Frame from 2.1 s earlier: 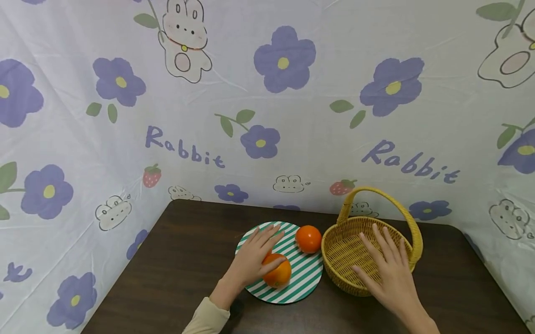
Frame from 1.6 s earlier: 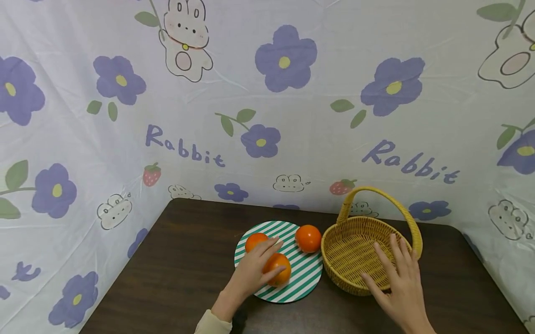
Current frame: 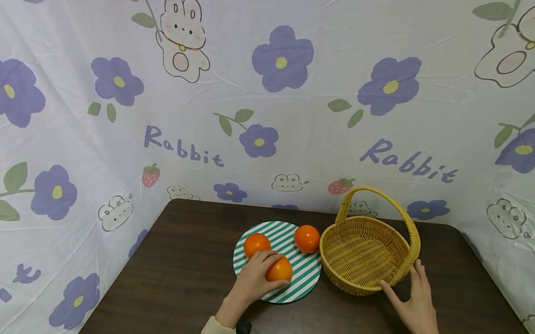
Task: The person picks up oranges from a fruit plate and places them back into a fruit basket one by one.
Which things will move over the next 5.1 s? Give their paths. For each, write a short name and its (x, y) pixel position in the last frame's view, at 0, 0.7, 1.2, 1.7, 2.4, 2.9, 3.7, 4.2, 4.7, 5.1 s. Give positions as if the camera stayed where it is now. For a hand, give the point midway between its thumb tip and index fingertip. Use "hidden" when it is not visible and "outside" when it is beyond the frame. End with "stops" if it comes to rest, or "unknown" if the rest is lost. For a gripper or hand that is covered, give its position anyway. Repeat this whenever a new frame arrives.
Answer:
light orange: (278, 270) (288, 263) (295, 258) (305, 253) (318, 247) (323, 244) (328, 240) (330, 238) (338, 237) (341, 239)
left hand: (288, 260) (297, 253) (303, 247) (311, 241) (324, 237) (329, 234) (333, 230) (335, 227) (342, 228) (345, 229)

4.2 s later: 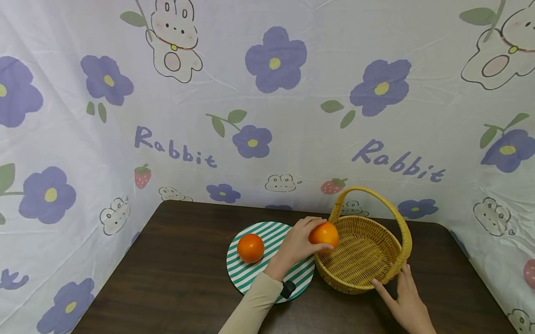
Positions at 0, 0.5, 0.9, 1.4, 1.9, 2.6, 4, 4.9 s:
light orange: (324, 238) (331, 237) (334, 239) (337, 242) (338, 244) stops
left hand: (329, 227) (335, 227) (338, 229) (342, 231) (342, 233) (340, 234) (316, 229) (306, 227)

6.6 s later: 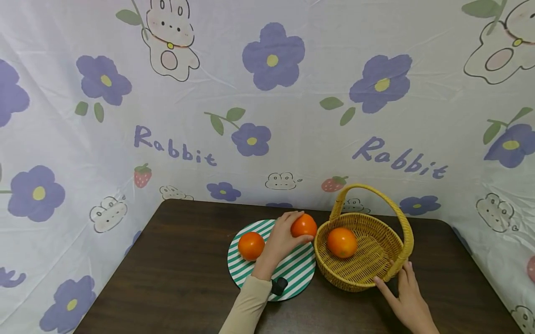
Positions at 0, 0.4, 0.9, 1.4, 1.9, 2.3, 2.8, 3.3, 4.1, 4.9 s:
reddish orange: (303, 227) (312, 230) (322, 236) (333, 245) (342, 253) (349, 260) (361, 264) (365, 266) (372, 264) (374, 261)
left hand: (309, 219) (316, 221) (327, 227) (337, 236) (346, 244) (353, 249) (363, 253) (368, 256) (374, 254) (377, 253)

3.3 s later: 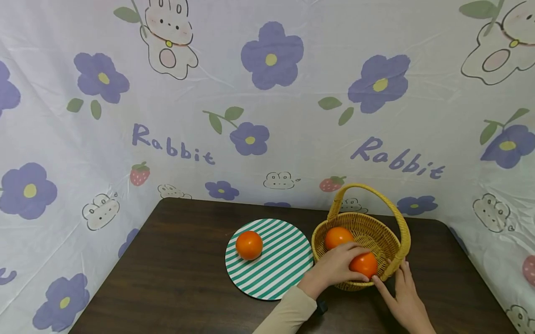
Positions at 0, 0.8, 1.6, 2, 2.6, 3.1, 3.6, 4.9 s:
left hand: (366, 256) (371, 254) (375, 253) (374, 253) (366, 249) (359, 248) (353, 247) (329, 244)

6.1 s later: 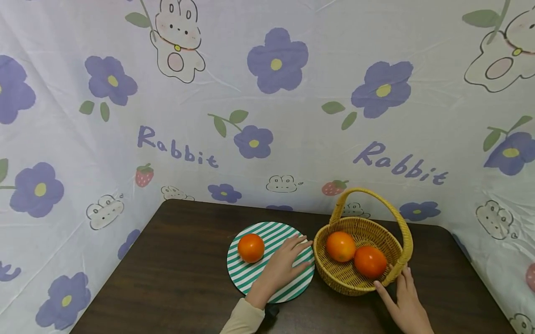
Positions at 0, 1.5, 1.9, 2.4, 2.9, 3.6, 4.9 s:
orange: (251, 248) (251, 248) (251, 248) (251, 248) (252, 247) (255, 248) (277, 253)
left hand: (311, 245) (289, 239) (283, 236) (273, 235) (267, 237) (269, 238) (288, 241)

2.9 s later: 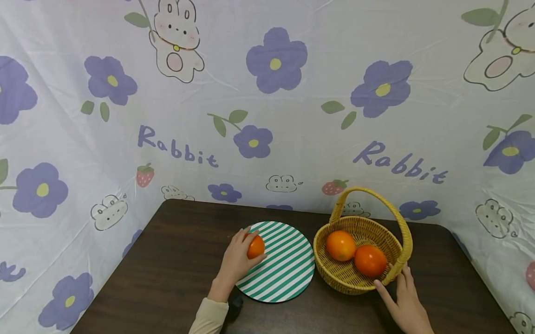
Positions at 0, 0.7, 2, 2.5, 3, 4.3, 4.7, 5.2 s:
orange: (252, 247) (255, 247) (277, 252) (287, 254) (296, 254) (320, 253) (327, 255) (339, 259)
left hand: (267, 236) (269, 238) (288, 240) (298, 243) (306, 243) (328, 243) (334, 244) (344, 249)

